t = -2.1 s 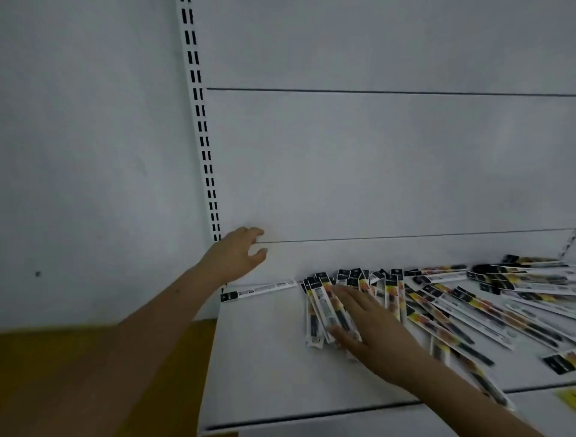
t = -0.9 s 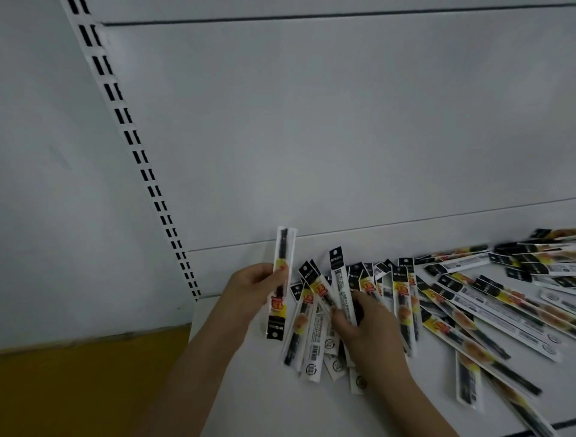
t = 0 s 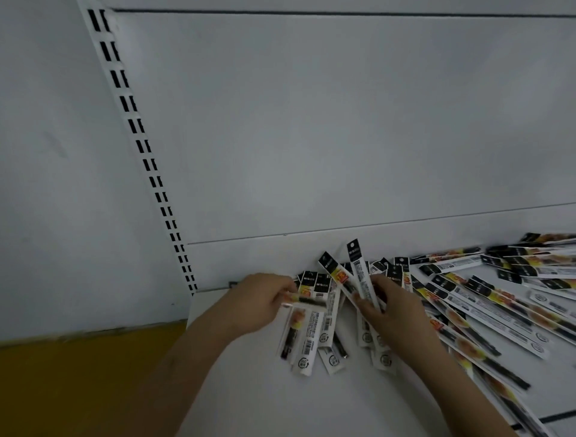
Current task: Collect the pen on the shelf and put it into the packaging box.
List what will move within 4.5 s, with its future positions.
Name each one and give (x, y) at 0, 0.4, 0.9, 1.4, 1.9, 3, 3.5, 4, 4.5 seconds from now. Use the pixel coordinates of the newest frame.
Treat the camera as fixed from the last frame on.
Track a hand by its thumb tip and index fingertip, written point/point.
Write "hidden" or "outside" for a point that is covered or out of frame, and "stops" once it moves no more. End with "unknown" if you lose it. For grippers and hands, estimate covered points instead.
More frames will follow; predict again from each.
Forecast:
small handful of packaged pen refills: (360, 293) (356, 305) hidden hidden hidden hidden hidden hidden hidden
pile of packaged pen refills: (423, 311) (387, 312) (396, 313) (413, 311) (402, 315) (404, 319) (428, 319) (437, 316) (473, 303)
left hand: (284, 293)/(299, 294) (286, 295)/(290, 266) (375, 332)/(369, 287) (418, 342)/(386, 292) (398, 338)/(369, 291) (416, 355)/(385, 298) (426, 335)/(393, 289) (469, 394)/(434, 311) (514, 333)/(445, 275)
right hand: (354, 293)/(358, 286) (377, 298)/(391, 278) (397, 306)/(402, 273) (474, 329)/(472, 295) (455, 328)/(472, 308) (409, 261)/(418, 266) (485, 205)/(483, 204) (506, 312)/(518, 303) (464, 265)/(448, 249)

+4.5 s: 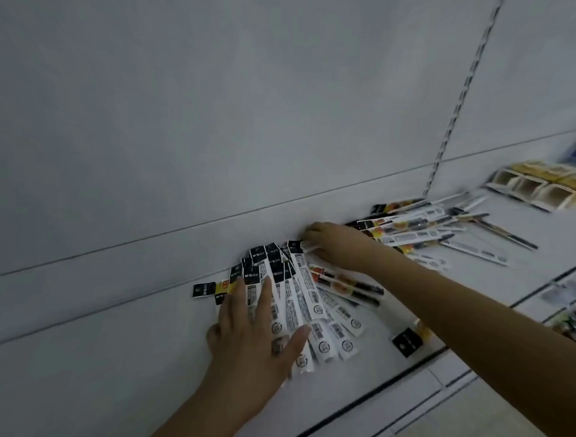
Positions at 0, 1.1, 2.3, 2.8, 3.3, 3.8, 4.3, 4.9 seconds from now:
pile of packaged pen refills: (292, 297) (340, 299) (359, 300) (314, 297) (341, 286) (364, 274) (385, 261) (360, 272)
left hand: (305, 330)/(264, 272) (307, 287)/(285, 269) (412, 259)/(416, 256) (316, 270)/(334, 259) (407, 267)/(402, 235) (431, 245)/(422, 243) (476, 274)/(471, 232) (420, 224)/(412, 196)
right hand: (312, 251)/(301, 236) (360, 249)/(364, 239) (403, 238)/(374, 224) (403, 248)/(402, 234) (460, 237)/(460, 214) (479, 237)/(471, 218) (462, 226)/(464, 228) (457, 205)/(442, 200)

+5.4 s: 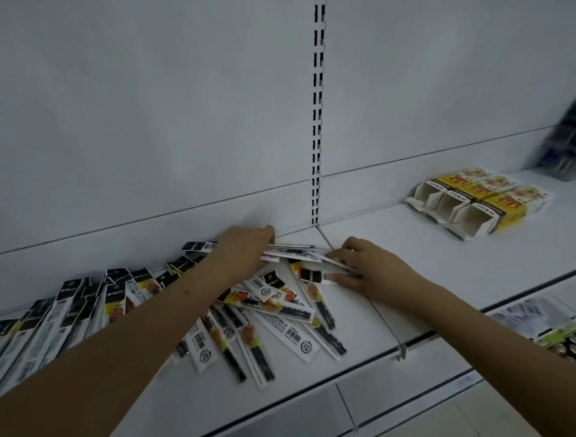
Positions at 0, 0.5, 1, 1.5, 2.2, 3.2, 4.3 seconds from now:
bunch of packaged pen refills: hidden hidden hidden hidden (201, 275) (162, 252) (151, 266)
pile of packaged pen refills: (176, 315) (183, 322) (155, 331) (154, 336) (168, 324) (176, 315) (176, 315)
left hand: (274, 256)/(270, 241) (228, 312)/(252, 262) (195, 336)/(194, 279) (183, 319)/(192, 284) (168, 310)/(185, 286) (104, 225)/(126, 225) (132, 229)/(136, 228)
right hand: (329, 276)/(326, 255) (294, 256)/(302, 267) (230, 295)/(235, 273) (245, 274)/(249, 262) (237, 286)/(249, 289) (228, 277)/(229, 285) (184, 290)/(188, 272)

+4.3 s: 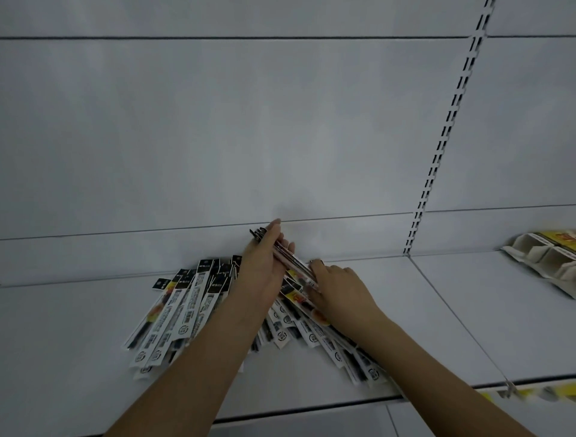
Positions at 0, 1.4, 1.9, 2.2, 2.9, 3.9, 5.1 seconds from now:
yellow and white packaging box: (569, 273) (569, 273) (569, 273) outside outside outside outside
bunch of packaged pen refills: (286, 259) (403, 248) (498, 240) (524, 245) (530, 262) (535, 263) outside
left hand: (281, 227)/(284, 227) (432, 245)/(427, 251) (512, 236)/(513, 238) (534, 242)/(539, 241) (548, 257)/(545, 261) (559, 255)/(530, 247) outside
right hand: (305, 284)/(308, 270) (517, 314)/(524, 294) outside/(554, 301) outside outside outside outside

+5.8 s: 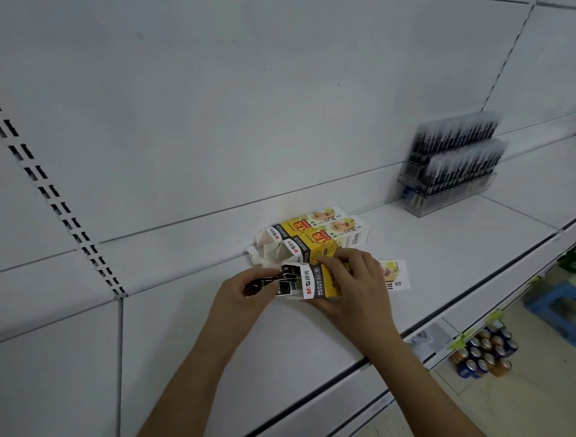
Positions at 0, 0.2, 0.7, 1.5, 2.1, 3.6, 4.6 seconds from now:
yellow and white packaging box: (349, 278) (349, 279) (349, 280) (337, 273) (339, 254) hidden hidden
bunch of packaged pen refills: (284, 283) (286, 280) (290, 283) (287, 285) (304, 275) stops
left hand: (274, 283)/(279, 269) (282, 279)/(272, 265) (286, 285)/(285, 286) (294, 282)/(295, 270) (272, 296)/(272, 275) outside outside
right hand: (304, 288)/(323, 258) (303, 289)/(322, 259) (303, 292)/(320, 261) (306, 294)/(310, 255) (315, 264)/(311, 237) outside outside

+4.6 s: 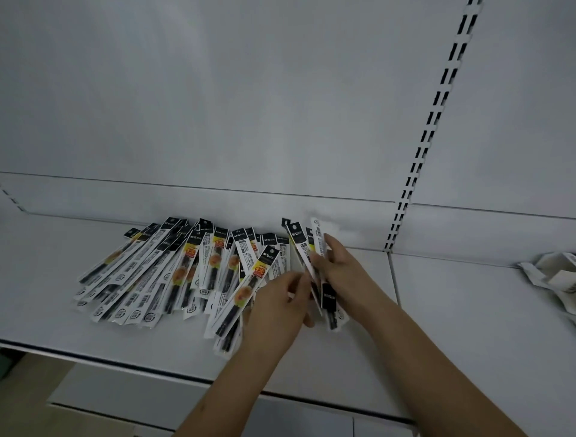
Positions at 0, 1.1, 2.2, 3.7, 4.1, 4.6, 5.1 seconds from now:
bunch of packaged pen refills: (313, 270) (323, 257) (548, 284) outside outside (567, 270) (567, 270)
left hand: (311, 272)/(315, 289) (340, 280)/(339, 281) outside/(573, 298) outside outside outside outside
right hand: (306, 247)/(309, 233) (380, 239)/(367, 234) outside outside outside outside outside

